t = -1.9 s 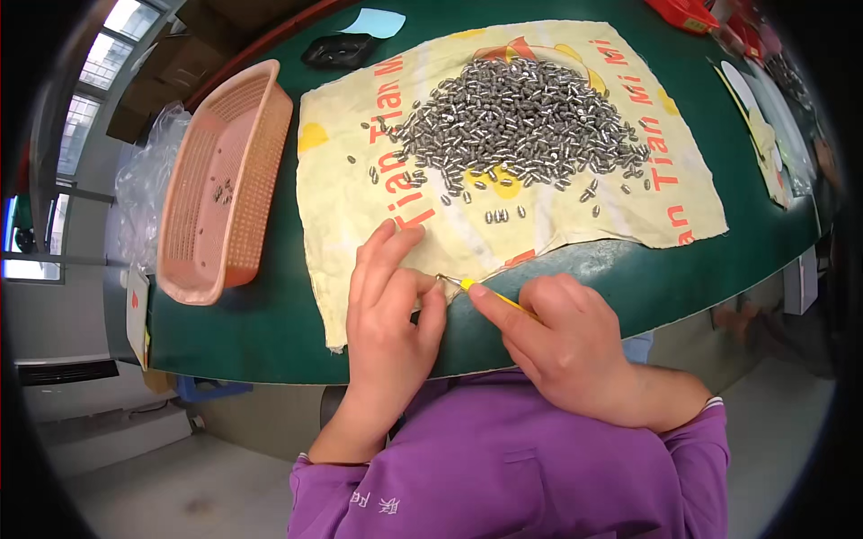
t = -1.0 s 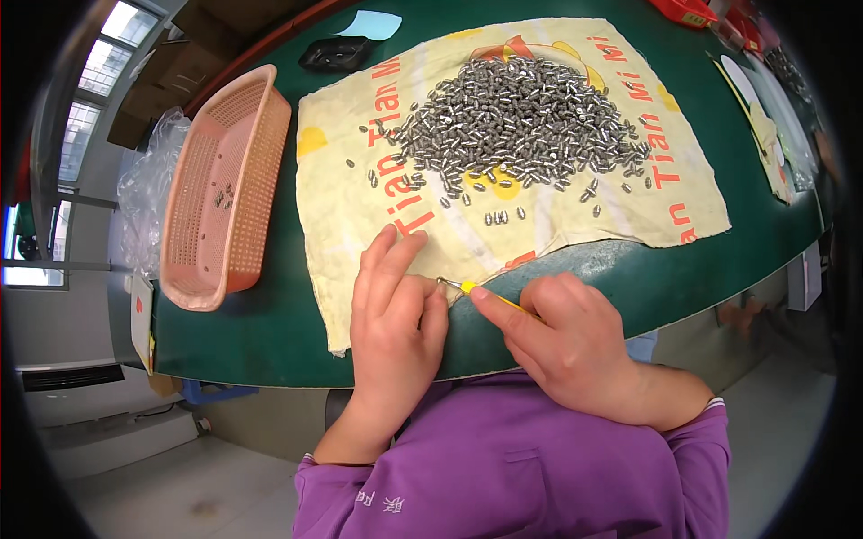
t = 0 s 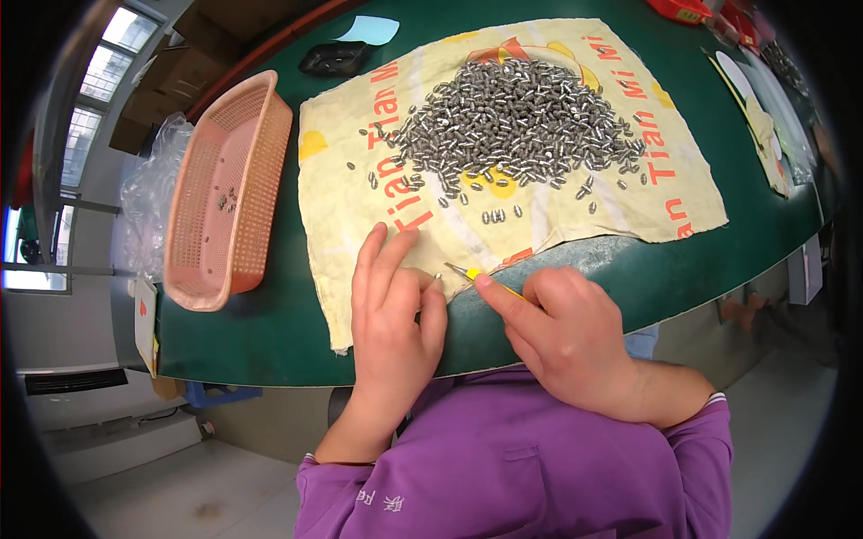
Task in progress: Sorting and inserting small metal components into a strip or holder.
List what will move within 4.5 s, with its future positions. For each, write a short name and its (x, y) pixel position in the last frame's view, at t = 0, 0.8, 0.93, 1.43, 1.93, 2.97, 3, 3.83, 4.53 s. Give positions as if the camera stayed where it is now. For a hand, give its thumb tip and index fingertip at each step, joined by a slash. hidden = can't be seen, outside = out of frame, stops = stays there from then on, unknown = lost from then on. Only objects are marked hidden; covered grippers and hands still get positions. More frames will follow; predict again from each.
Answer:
yellow utility knife: (507, 290) (500, 296) (500, 298) (498, 298) (668, 193) (742, 176) stops
small metal pellet: (438, 276) (435, 276) (435, 276) (426, 273) (418, 271) hidden hidden hidden hidden
right hand: (515, 322)/(481, 282) (511, 331)/(479, 295) (513, 333)/(477, 293) (512, 335)/(475, 292) (670, 226)/(669, 174) (762, 205)/(770, 188) (761, 234)/(767, 223) (460, 339)/(443, 314) (463, 368)/(469, 360)

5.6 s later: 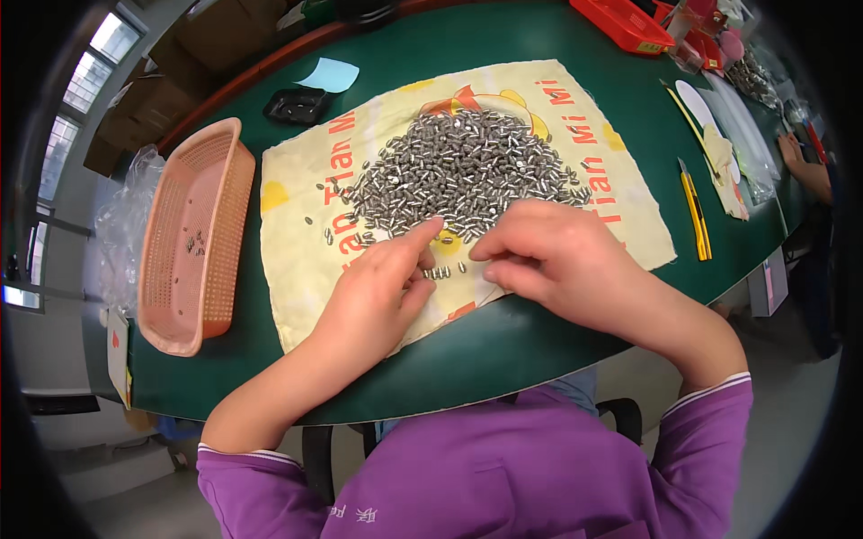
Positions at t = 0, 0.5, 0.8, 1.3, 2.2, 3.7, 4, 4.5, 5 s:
row of small metal pellets: (440, 272) (438, 274) (440, 284) (444, 288) (441, 287) (433, 290) (437, 288) stops
left hand: (423, 288)/(437, 220) (429, 296)/(436, 224) (431, 305)/(441, 232) (436, 310)/(441, 231) (408, 316)/(395, 299) (413, 313)/(415, 255) (416, 315)/(420, 253) (421, 316)/(428, 247) (422, 314)/(422, 239)
right hand: (497, 276)/(487, 255) (463, 290)/(470, 273) (462, 301)/(450, 278) (467, 308)/(454, 281) (485, 302)/(477, 290) (477, 296)/(478, 287) (479, 297)/(477, 286) (487, 294)/(478, 282) (478, 308)/(462, 296)

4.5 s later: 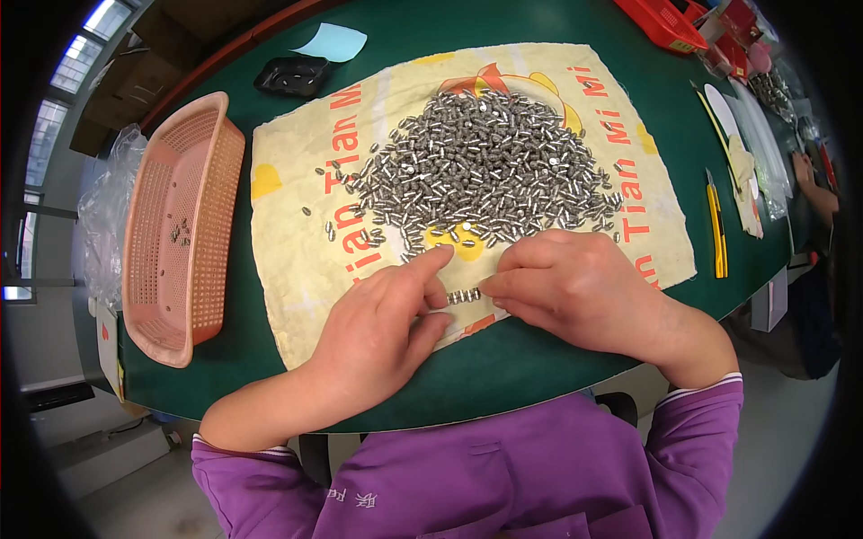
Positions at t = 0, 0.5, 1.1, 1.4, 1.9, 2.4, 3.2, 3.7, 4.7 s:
left hand: (435, 321)/(448, 249) (435, 319)/(443, 241) (431, 317)/(438, 232) (430, 317)/(435, 230) (434, 314)/(439, 230) (439, 310)/(440, 226) (451, 312)/(440, 222) (451, 308)/(454, 230) (452, 317)/(461, 231)
right hand: (510, 304)/(502, 291) (500, 320)/(483, 306) (496, 322)/(468, 303) (492, 325)/(461, 303) (502, 293)/(485, 274) (499, 289)/(505, 282) (491, 300)/(492, 286) (483, 313)/(489, 296) (487, 316)/(492, 298)

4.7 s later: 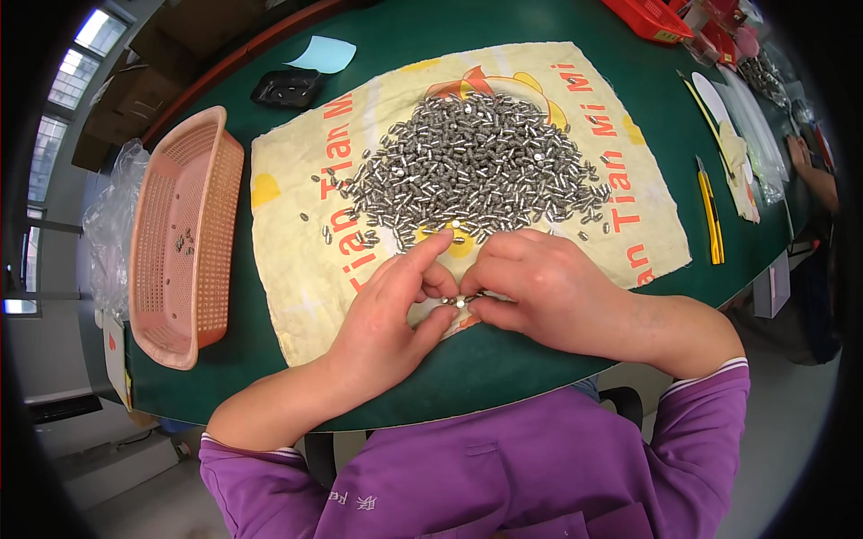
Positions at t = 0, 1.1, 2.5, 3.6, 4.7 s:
right hand: (481, 310)/(485, 293) (499, 288)/(490, 274) (478, 299)/(482, 282) (487, 303)/(485, 283) (489, 292)/(488, 281)

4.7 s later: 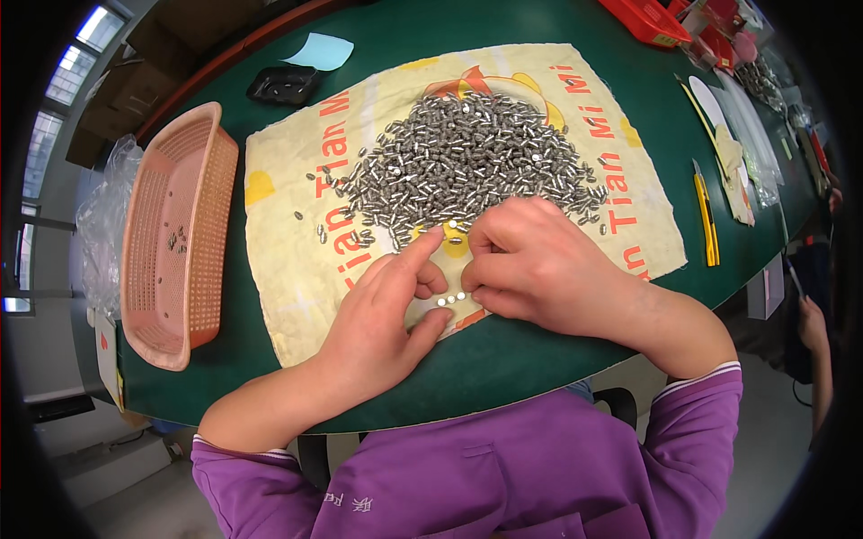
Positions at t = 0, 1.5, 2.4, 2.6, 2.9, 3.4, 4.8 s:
right hand: (485, 293)/(484, 282) (492, 292)/(490, 278) (475, 303)/(448, 280) (472, 305)/(454, 287) (472, 315)/(450, 293) (473, 298)/(452, 271) (465, 271)/(454, 259)

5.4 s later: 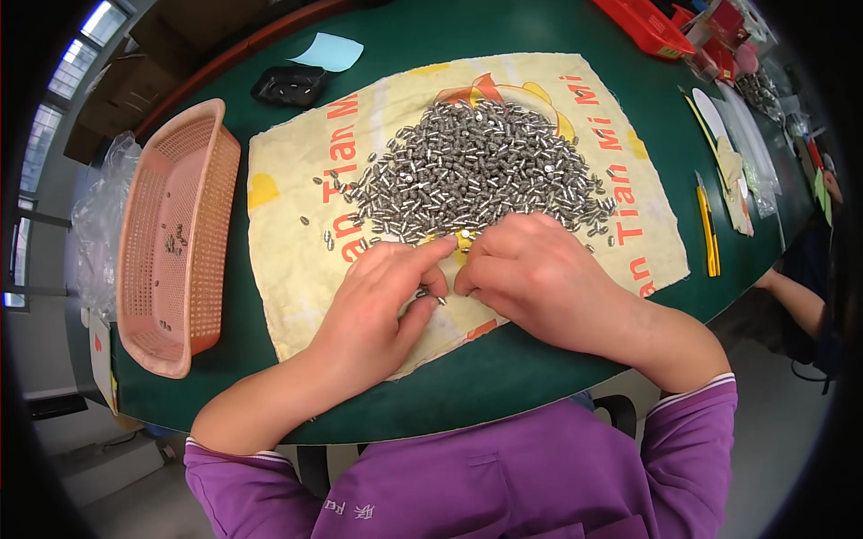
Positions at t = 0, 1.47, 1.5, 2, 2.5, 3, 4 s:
small bunch of metal pellets: (434, 295) (455, 302) (455, 301) (446, 295) (454, 299) (459, 302) (452, 301)
left hand: (423, 302)/(453, 238) (430, 309)/(431, 299) (429, 309)/(431, 299) (423, 303)/(427, 288) (430, 311)/(433, 296) (439, 314)/(439, 301) (435, 311)/(441, 287)
right hand: (481, 291)/(473, 285) (493, 300)/(490, 303) (493, 300)/(490, 303) (490, 301)/(477, 301) (496, 296)/(491, 296) (501, 298)/(501, 298) (494, 317)/(487, 311)

